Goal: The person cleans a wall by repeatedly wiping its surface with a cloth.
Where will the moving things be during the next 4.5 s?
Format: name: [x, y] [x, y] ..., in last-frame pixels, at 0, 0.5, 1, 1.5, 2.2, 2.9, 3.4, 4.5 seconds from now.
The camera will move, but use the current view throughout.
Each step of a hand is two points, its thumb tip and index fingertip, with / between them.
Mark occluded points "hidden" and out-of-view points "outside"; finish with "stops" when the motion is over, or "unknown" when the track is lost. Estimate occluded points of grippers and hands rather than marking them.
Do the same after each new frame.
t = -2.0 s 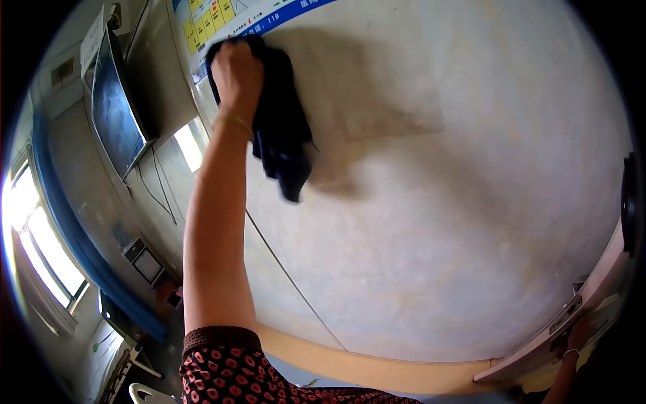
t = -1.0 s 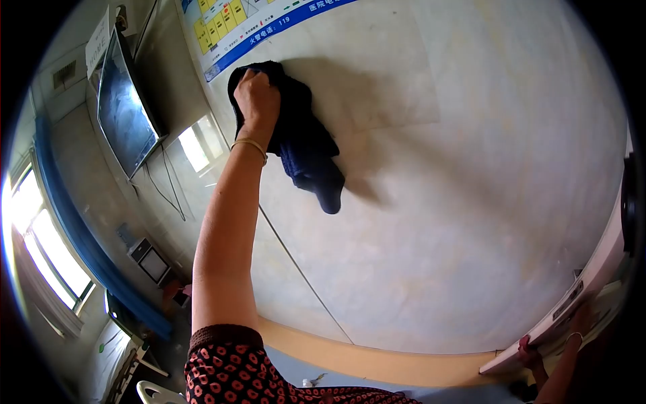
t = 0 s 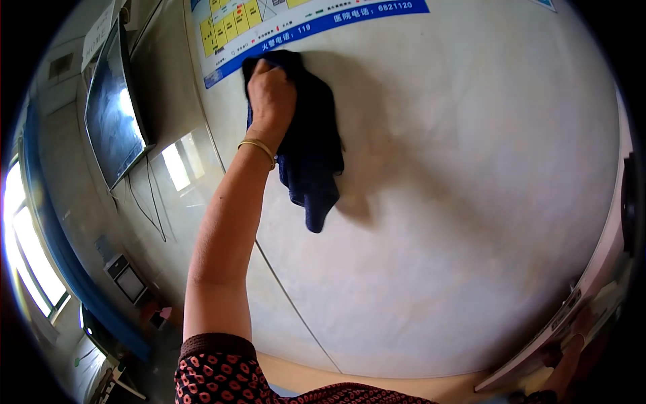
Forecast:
dark blue cloth: [307, 133] [297, 129] [308, 132] [303, 138] [298, 133] [319, 183] [342, 213] [354, 230]
left hand: [286, 76]/[288, 69] [273, 72]/[276, 58] [287, 75]/[285, 68] [281, 76]/[284, 67] [278, 72]/[280, 66] [305, 162]/[296, 153] [335, 179]/[342, 159] [347, 231]/[340, 219]

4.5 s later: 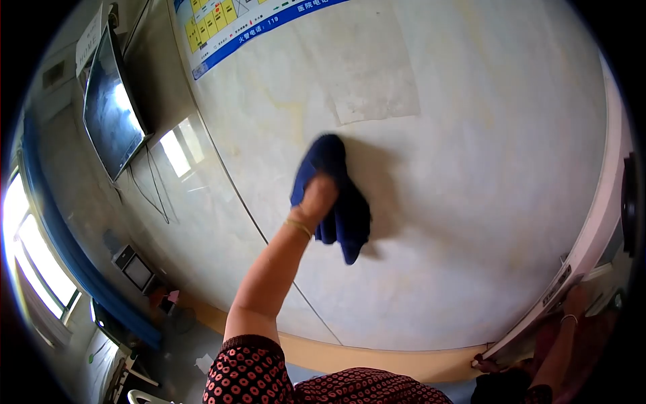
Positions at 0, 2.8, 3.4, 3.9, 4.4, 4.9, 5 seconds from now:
dark blue cloth: [335, 197] [308, 118] [303, 172] [294, 157] [330, 160] [368, 195] [362, 205]
left hand: [329, 198]/[322, 187] [259, 329]/[256, 323] [199, 223]/[191, 214] [197, 222]/[187, 214] [208, 225]/[198, 217] [225, 229]/[214, 220] [226, 230]/[216, 221]
right hand: [576, 287]/[577, 290] [283, 66]/[300, 63] [290, 128]/[312, 127] [289, 113]/[282, 90] [320, 111]/[321, 94] [374, 161]/[372, 142] [368, 178]/[370, 158]

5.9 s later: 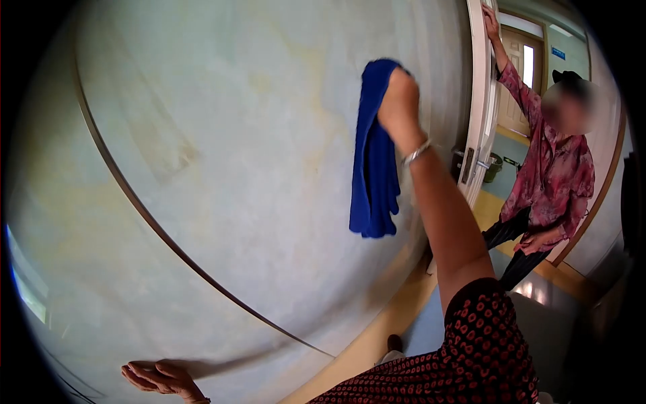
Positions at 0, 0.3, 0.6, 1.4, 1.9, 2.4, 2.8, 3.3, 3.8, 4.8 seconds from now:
dark blue cloth: [374, 147] [383, 144] [379, 144] [393, 144] [396, 142] [395, 137] [387, 141] [382, 143] [392, 116] [392, 154]
right hand: [382, 84]/[380, 84] [392, 76]/[390, 77] [385, 74]/[381, 73] [394, 73]/[391, 73] [400, 76]/[396, 74] [397, 72]/[394, 72] [393, 73]/[390, 72] [382, 75]/[378, 73] [387, 55]/[382, 53] [386, 112]/[382, 111]

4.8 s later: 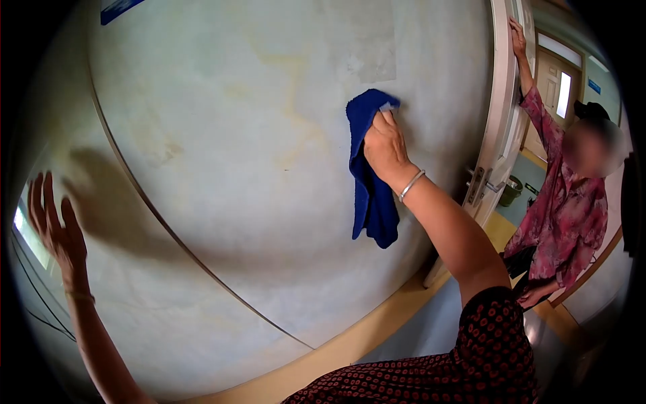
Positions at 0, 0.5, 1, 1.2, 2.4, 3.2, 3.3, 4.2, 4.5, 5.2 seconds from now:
dark blue cloth: [369, 168] [374, 158] [373, 136] [375, 161] [372, 131] [369, 95] [367, 118] [374, 104] [373, 106] [374, 112]
left hand: [58, 197]/[48, 172] [65, 152]/[62, 130] [61, 156]/[58, 135] stops
right hand: [369, 125]/[365, 123] [371, 108]/[368, 108] [375, 88]/[370, 86] [373, 117]/[373, 118] [369, 66]/[367, 70] [364, 31]/[360, 33] [362, 56]/[359, 60] [365, 59]/[364, 59] [365, 59]/[360, 56] [368, 57]/[357, 47]

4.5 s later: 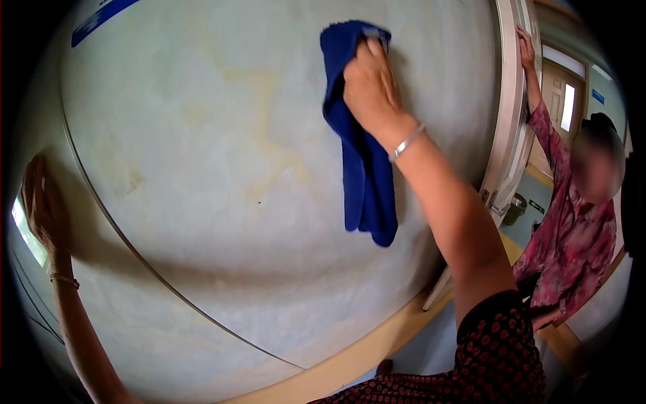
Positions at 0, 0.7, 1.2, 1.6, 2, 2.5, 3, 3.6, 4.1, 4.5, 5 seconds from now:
dark blue cloth: [360, 133] [362, 140] [360, 164] [363, 164] [368, 167] [355, 144] [315, 149] [297, 176] [309, 201] [303, 223] [308, 181]
left hand: [42, 180]/[40, 157] [42, 179]/[40, 156] [42, 181]/[40, 159] [41, 182]/[38, 160] [41, 180]/[38, 158] [38, 184]/[35, 161] [35, 193]/[32, 171] [35, 198]/[32, 176] [26, 201]/[22, 180] [31, 196]/[28, 174] [32, 194]/[28, 174]
right hand: [352, 78]/[346, 75] [356, 75]/[342, 64] [358, 94]/[351, 89] [361, 97]/[355, 91] [361, 104]/[356, 102] [350, 65]/[347, 67] [314, 77]/[312, 80] [301, 91]/[296, 93] [298, 114]/[290, 116] [309, 127]/[307, 133] [300, 91]/[295, 97]

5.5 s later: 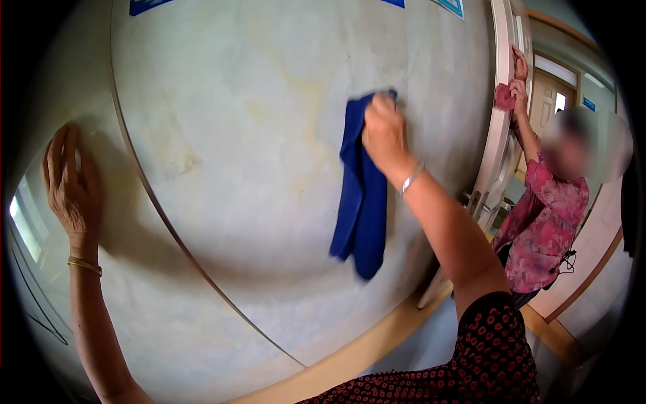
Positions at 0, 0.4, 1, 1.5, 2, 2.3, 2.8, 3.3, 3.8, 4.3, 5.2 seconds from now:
dark blue cloth: [362, 182] [373, 178] [377, 121] [339, 174] [378, 138] [348, 195] [366, 156] [363, 137] [350, 156] [365, 150] [284, 167]
right hand: [371, 108]/[366, 109] [375, 114]/[371, 115] [380, 61]/[376, 61] [365, 73]/[362, 73] [374, 66]/[368, 59] [365, 116]/[360, 112] [365, 112]/[360, 107] [362, 76]/[353, 65] [353, 79]/[349, 71] [363, 83]/[355, 78] [277, 102]/[269, 75]

